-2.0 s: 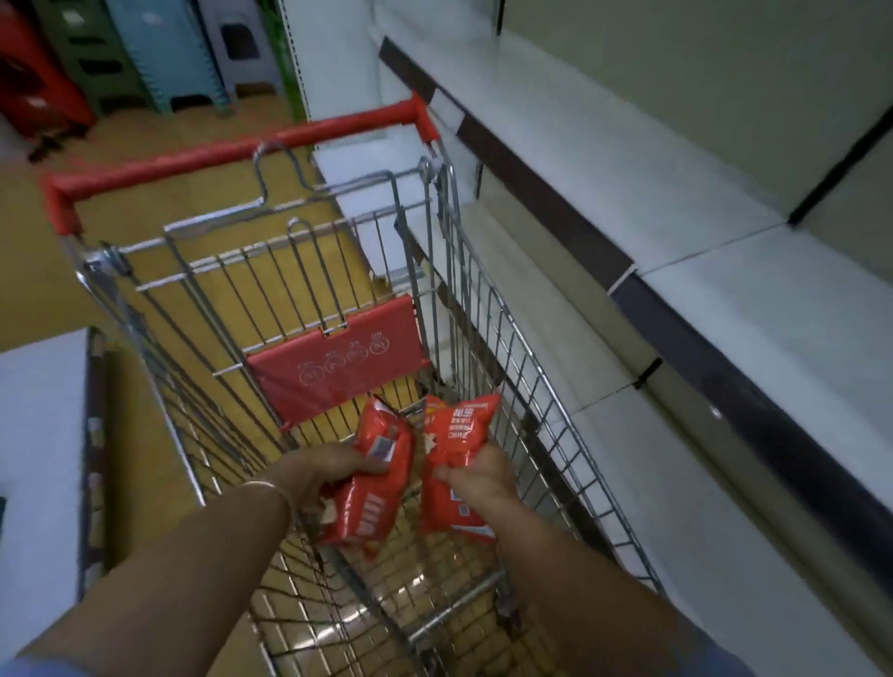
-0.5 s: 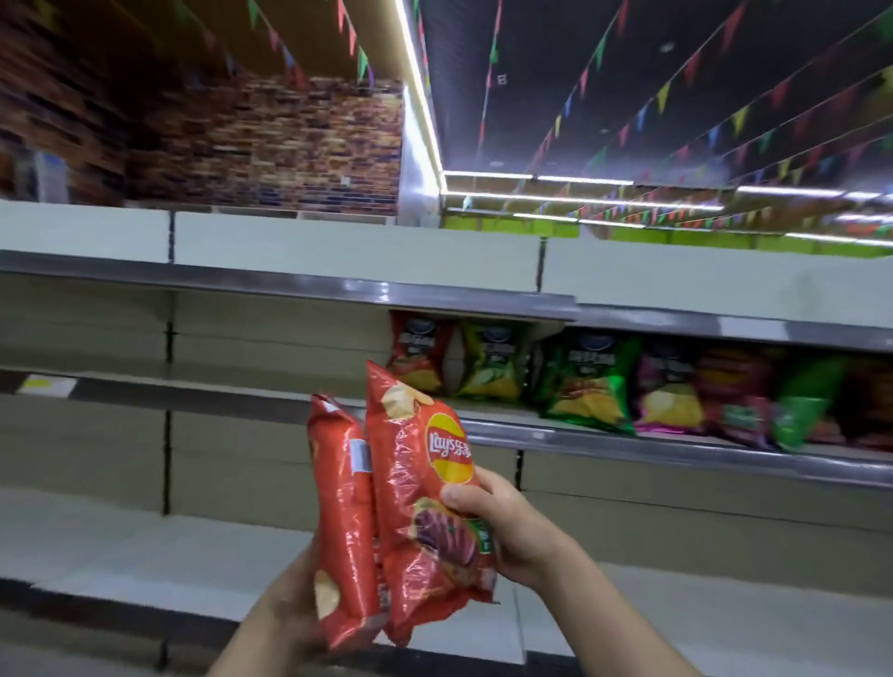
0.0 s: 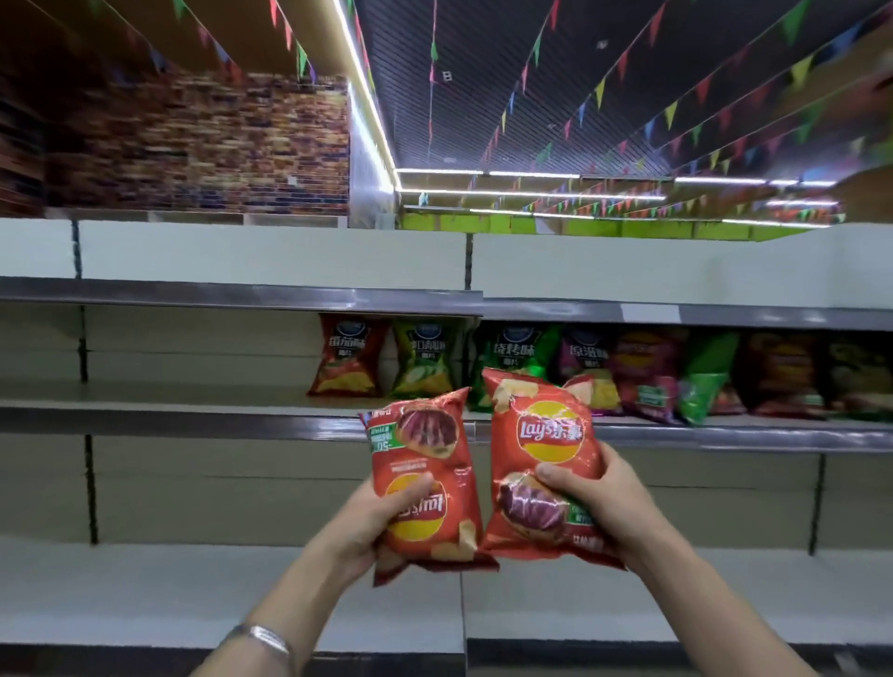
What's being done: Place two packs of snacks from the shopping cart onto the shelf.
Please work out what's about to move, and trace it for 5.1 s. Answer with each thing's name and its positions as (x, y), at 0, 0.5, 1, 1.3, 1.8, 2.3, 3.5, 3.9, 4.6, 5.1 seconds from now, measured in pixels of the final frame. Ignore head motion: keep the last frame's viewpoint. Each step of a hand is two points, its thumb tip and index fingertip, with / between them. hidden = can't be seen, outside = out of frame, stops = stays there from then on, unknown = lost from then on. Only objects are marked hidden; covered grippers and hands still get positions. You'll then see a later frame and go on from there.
red Lay's chip bag: (424, 484) (503, 453) (648, 486) (719, 472) (779, 414) (776, 401) outside (829, 382) (845, 381) (844, 382)
red Lay's chip bag: (547, 468) (615, 447) (802, 497) outside (882, 392) (836, 385) outside hidden hidden hidden
left hand: (440, 508)/(437, 472) (520, 463)/(508, 437) (702, 507)/(647, 477) (792, 496)/(711, 464) (842, 409)/(767, 403) (824, 396)/(768, 385) outside/(867, 367) (831, 398)/(797, 374) (826, 381)/(775, 354) (716, 378)/(696, 348)
right hand: (537, 483)/(552, 446) (599, 459)/(619, 431) (781, 503)/(778, 462) outside/(869, 461) (864, 384)/(863, 377) (826, 392)/(813, 382) outside (850, 372)/(844, 372) (874, 382)/outside (713, 377)/(719, 355)

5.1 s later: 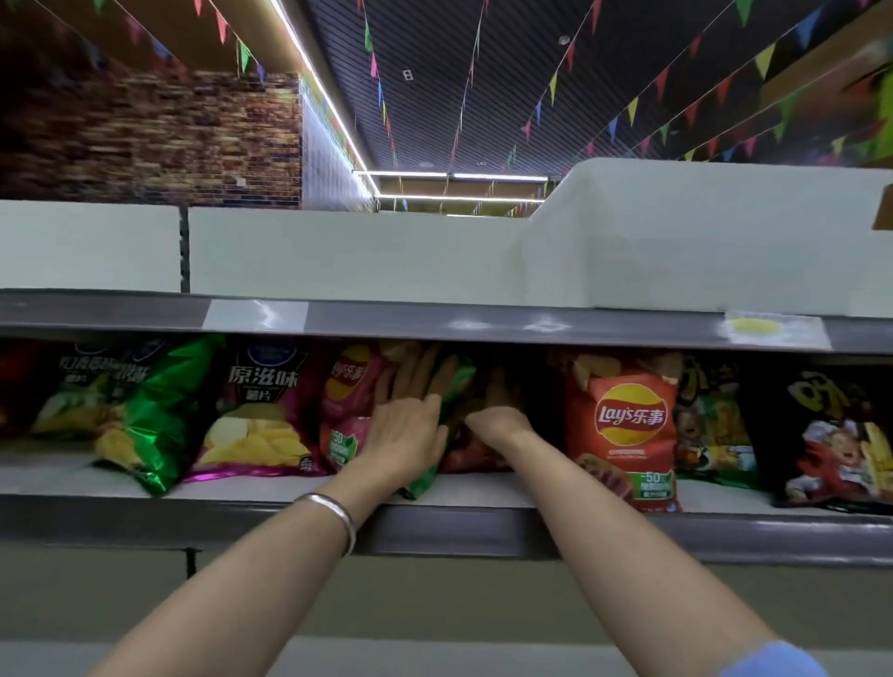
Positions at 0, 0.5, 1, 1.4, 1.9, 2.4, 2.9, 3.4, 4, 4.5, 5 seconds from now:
green Lay's chip bag: (444, 419) (439, 420) (428, 415) (450, 416) (424, 409) (430, 408) (436, 390) (428, 407) (419, 408) (427, 427) (431, 406)
pink Lay's chip bag: (352, 409) (352, 409) (352, 409) (359, 413) (343, 399) (345, 404) (346, 413) (344, 402) (335, 398) (335, 398) (352, 400)
dark red Lay's chip bag: (477, 426) (492, 407) (497, 400) stops
left hand: (449, 418)/(434, 370) (427, 398)/(429, 341) (407, 419)/(400, 364) (391, 453)/(373, 405) (348, 433)/(360, 383) (396, 437)/(396, 432) (325, 426)/(315, 417) (363, 448)/(343, 363) (430, 371)/(407, 382) (393, 357)/(388, 357) (388, 463)/(379, 369)
right hand: (465, 414)/(496, 379) (480, 433)/(528, 368) (467, 420)/(511, 376) (467, 386)/(497, 388) (440, 379)/(443, 379) (419, 408)/(437, 351) (358, 381)/(387, 376) (418, 361)/(460, 362) (400, 417)/(416, 417) (386, 416)/(427, 406) (420, 394)/(455, 345)

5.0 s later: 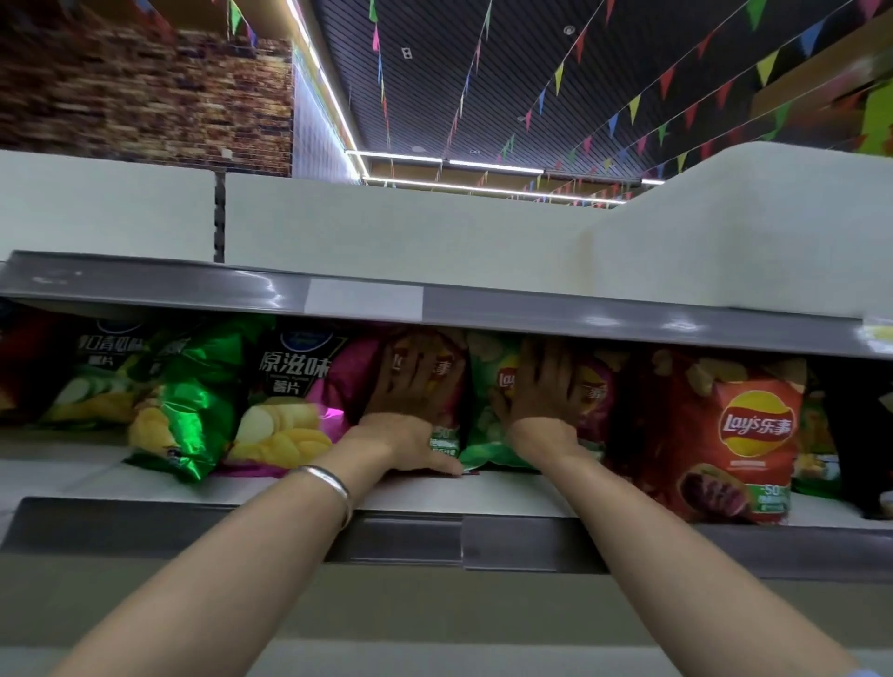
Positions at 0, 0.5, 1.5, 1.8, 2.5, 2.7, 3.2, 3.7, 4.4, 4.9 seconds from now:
green Lay's chip bag: (500, 402) (485, 409) (518, 407) stops
black and magenta chip bag: (296, 401) (296, 401) (294, 399) (288, 394) (288, 394) (288, 394) (288, 394) (341, 397) (339, 376) (339, 376)
black and shiny green chip bag: (191, 398) (191, 398) (221, 389) (224, 388) (235, 396) (235, 396) (202, 378) (170, 392) (171, 408) hidden
lime green cucumber chip bag: (100, 374) (100, 374) (100, 374) (100, 374) (93, 364) (111, 366) (9, 359) (28, 365) hidden hidden
black and red tomato chip bag: (17, 363) (17, 363) (17, 363) (17, 363) (1, 360) (19, 362) outside outside hidden hidden
left hand: (465, 463)/(448, 361) (451, 440)/(435, 398) (304, 429)/(293, 407) (220, 411)/(201, 379) (26, 383)/outside (41, 380)/outside (56, 351)/outside (194, 363)/(165, 340) (626, 478)/(581, 374) (764, 471)/(754, 385)
right hand: (492, 389)/(530, 338) (465, 389)/(486, 349) (288, 386)/(314, 382) (216, 416)/(238, 346) (93, 416)/(61, 389) (103, 415)/(92, 386) (59, 390)/(71, 332) (197, 409)/(235, 329) (669, 495)/(674, 403) (766, 495)/(756, 400)

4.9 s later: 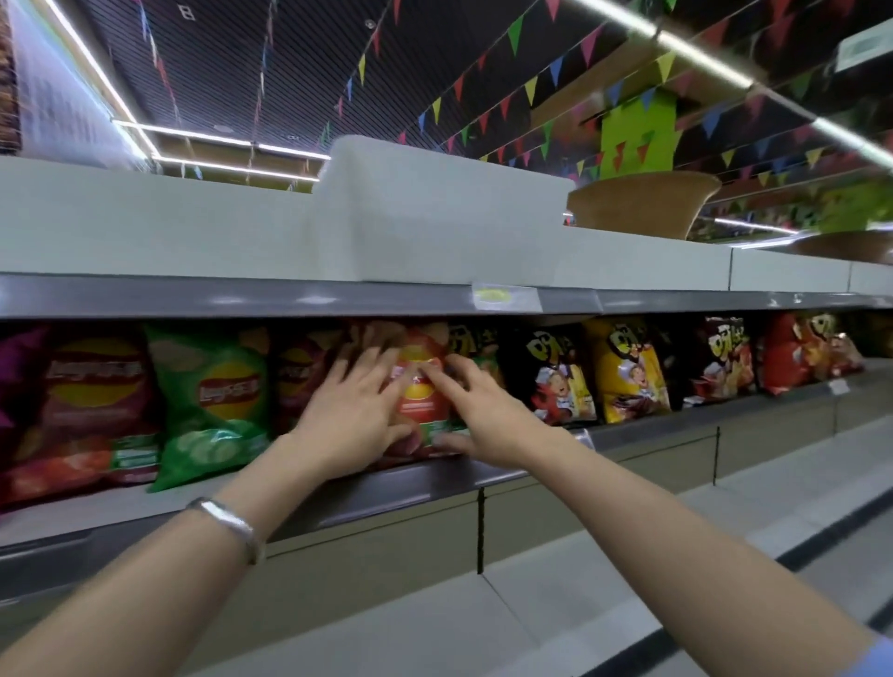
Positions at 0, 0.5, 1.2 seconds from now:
red Lay's chip bag: (416, 391) (452, 387) (531, 383)
left hand: (419, 416)/(416, 347) (476, 411)/(447, 367) (665, 384)/(644, 341)
right hand: (432, 436)/(425, 359) (631, 380)/(644, 344) (713, 357)/(713, 329)

